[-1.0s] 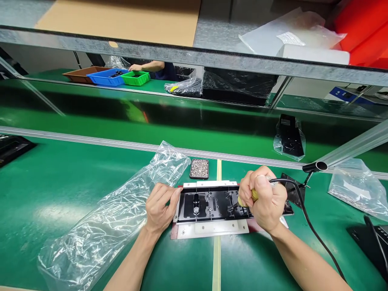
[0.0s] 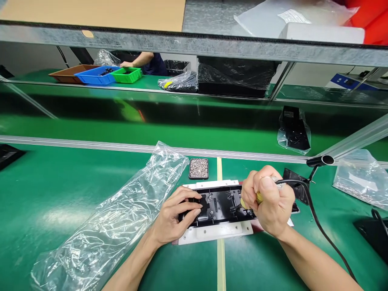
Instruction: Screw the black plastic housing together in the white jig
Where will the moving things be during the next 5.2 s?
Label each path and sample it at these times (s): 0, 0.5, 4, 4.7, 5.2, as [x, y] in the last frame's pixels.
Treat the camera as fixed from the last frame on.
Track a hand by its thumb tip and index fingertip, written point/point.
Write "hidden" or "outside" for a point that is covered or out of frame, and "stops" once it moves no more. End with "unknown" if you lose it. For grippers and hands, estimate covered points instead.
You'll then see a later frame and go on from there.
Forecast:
right hand: [261, 175]/[259, 193] [261, 177]/[257, 193] [269, 182]/[254, 197] [271, 177]/[260, 194] [272, 179]/[260, 198]

